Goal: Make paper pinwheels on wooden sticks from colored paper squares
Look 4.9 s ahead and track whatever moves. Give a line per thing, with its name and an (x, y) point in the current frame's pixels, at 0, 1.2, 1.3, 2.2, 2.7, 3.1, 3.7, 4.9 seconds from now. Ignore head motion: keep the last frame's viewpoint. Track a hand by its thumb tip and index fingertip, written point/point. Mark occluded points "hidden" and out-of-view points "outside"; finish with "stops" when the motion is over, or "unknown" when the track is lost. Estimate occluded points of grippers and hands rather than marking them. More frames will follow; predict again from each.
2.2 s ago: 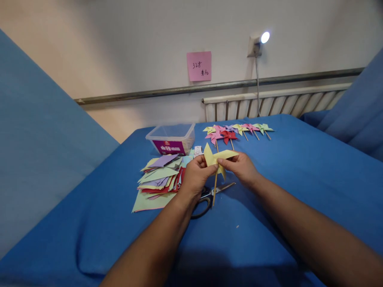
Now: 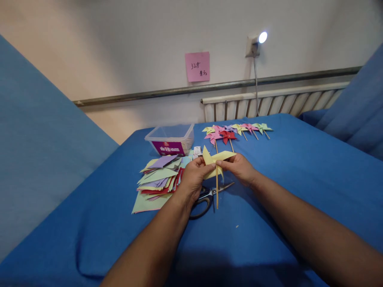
yellow paper pinwheel on a wooden stick: (216, 162) (214, 160) (209, 157) (207, 146) (205, 150) (204, 154) (216, 163) (210, 158)
left hand: (219, 165)/(215, 159) (218, 164)/(213, 156) (214, 161)/(209, 154) (202, 152)/(201, 148) (201, 151)/(198, 150) (204, 154)/(202, 154) (217, 163)/(213, 161) (211, 159)/(209, 159)
right hand: (216, 163)/(212, 159) (217, 160)/(216, 159) (217, 157)/(220, 158) (208, 166)/(212, 169) (207, 171)/(209, 175) (210, 166)/(210, 169) (219, 158)/(218, 159) (214, 164)/(221, 145)

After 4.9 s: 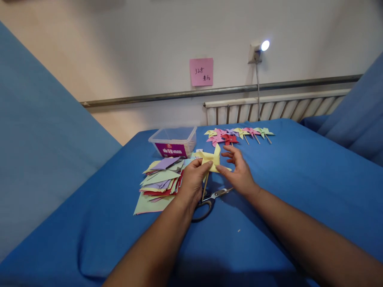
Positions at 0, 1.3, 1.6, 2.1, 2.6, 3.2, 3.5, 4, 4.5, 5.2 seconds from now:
yellow paper pinwheel on a wooden stick: (212, 161) (218, 161) (219, 161) (219, 161) (219, 161) (221, 160) (221, 159) (222, 157) (221, 157) (219, 160)
left hand: (214, 162)/(212, 162) (214, 161)/(217, 160) (219, 164)/(219, 163) (216, 160)/(218, 161) (217, 160)/(219, 161) (222, 163)/(218, 164) (222, 163)/(220, 161) (219, 167)/(220, 165) (219, 167)/(219, 156) (220, 163)/(218, 166)
right hand: (217, 167)/(224, 148) (221, 161)/(220, 160) (222, 160)/(219, 158) (222, 160)/(218, 159) (222, 159)/(218, 158) (222, 159)/(220, 158) (223, 158)/(221, 157) (222, 158)/(221, 157) (224, 158)/(221, 156) (221, 161)/(220, 160)

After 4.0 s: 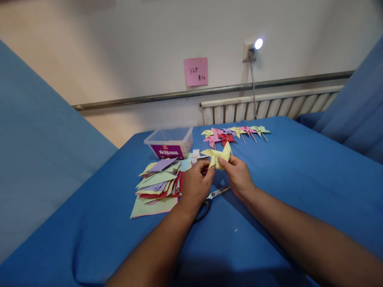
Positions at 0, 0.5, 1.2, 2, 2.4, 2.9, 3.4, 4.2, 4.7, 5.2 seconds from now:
yellow paper pinwheel on a wooden stick: (218, 157) (217, 157) (215, 161) (218, 158) (219, 157) (218, 158) (217, 159) (215, 160) (213, 164) (203, 160)
left hand: (215, 167)/(216, 166) (215, 168)/(215, 156) (216, 164)/(214, 166) (215, 166)/(215, 162) (215, 167)/(217, 162) (216, 168)/(210, 156) (216, 165)/(211, 160) (210, 159)/(212, 167) (216, 165)/(213, 165) (204, 159)/(201, 159)
right hand: (219, 159)/(217, 158) (220, 158)/(218, 156) (217, 161)/(216, 161) (217, 160)/(216, 159) (218, 159)/(217, 157) (219, 159)/(217, 157) (218, 159)/(217, 158) (218, 160)/(216, 160) (216, 165)/(214, 165) (214, 166)/(214, 159)

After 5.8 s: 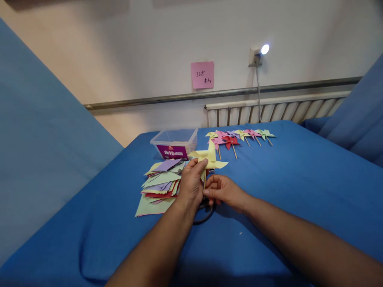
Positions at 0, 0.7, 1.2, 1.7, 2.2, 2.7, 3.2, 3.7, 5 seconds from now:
yellow paper pinwheel on a wooden stick: (208, 160) (206, 161) (206, 160) (202, 157) (224, 138) (243, 135) stops
left hand: (209, 160)/(204, 161) (207, 160)/(203, 158) (206, 159)/(203, 156) (204, 157)/(199, 154) (204, 156)/(204, 154) (213, 163)/(211, 162) (217, 167)/(215, 165) (220, 170)/(218, 168) (169, 160)/(161, 157)
right hand: (202, 192)/(208, 189) (209, 191)/(213, 190) (207, 189)/(212, 189) (206, 184)/(212, 182) (224, 157)/(227, 162) (248, 150)/(247, 152) (249, 150)/(248, 152) (246, 149)/(247, 152) (218, 169)/(215, 169)

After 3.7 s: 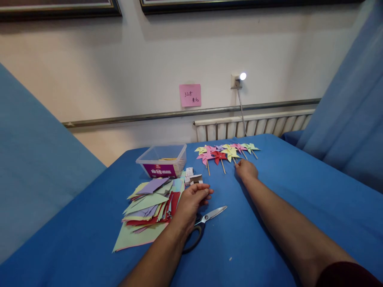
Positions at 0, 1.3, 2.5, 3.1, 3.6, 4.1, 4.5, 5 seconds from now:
purple paper square: (153, 186) (153, 186) (156, 182) (163, 173) (162, 181) (157, 171) (180, 174) (214, 170)
left hand: (210, 191)/(208, 187) (158, 182)/(149, 179) (159, 187)/(158, 196) (155, 179)/(155, 179) (153, 188)/(154, 186) (145, 182)/(146, 179) (174, 178)/(170, 176) (207, 173)/(205, 173)
right hand: (236, 165)/(237, 167) (209, 188)/(206, 188) (202, 198)/(199, 196) (201, 198)/(197, 197) (202, 199)/(197, 198) (202, 201)/(197, 200) (202, 201)/(197, 199) (227, 167)/(214, 174)

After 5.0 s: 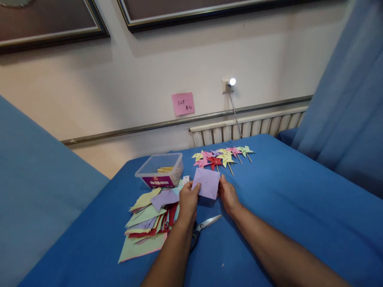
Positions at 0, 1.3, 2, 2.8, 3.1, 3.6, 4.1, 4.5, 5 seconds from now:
purple paper square: (206, 183) (203, 186) (199, 185) (201, 186) (201, 187) (201, 187) (201, 187) (201, 187) (206, 193)
left hand: (202, 183)/(200, 182) (200, 186)/(202, 183) (197, 186)/(198, 182) (206, 189)/(204, 185) (208, 191)/(206, 186) (208, 191)/(206, 185) (208, 191)/(206, 186) (208, 191)/(207, 186) (206, 194)/(207, 188)
right hand: (221, 177)/(210, 183) (209, 187)/(210, 188) (205, 197)/(203, 195) (208, 191)/(211, 194) (209, 191)/(211, 195) (208, 192)/(211, 195) (208, 192)/(211, 196) (208, 192)/(210, 197) (216, 184)/(220, 170)

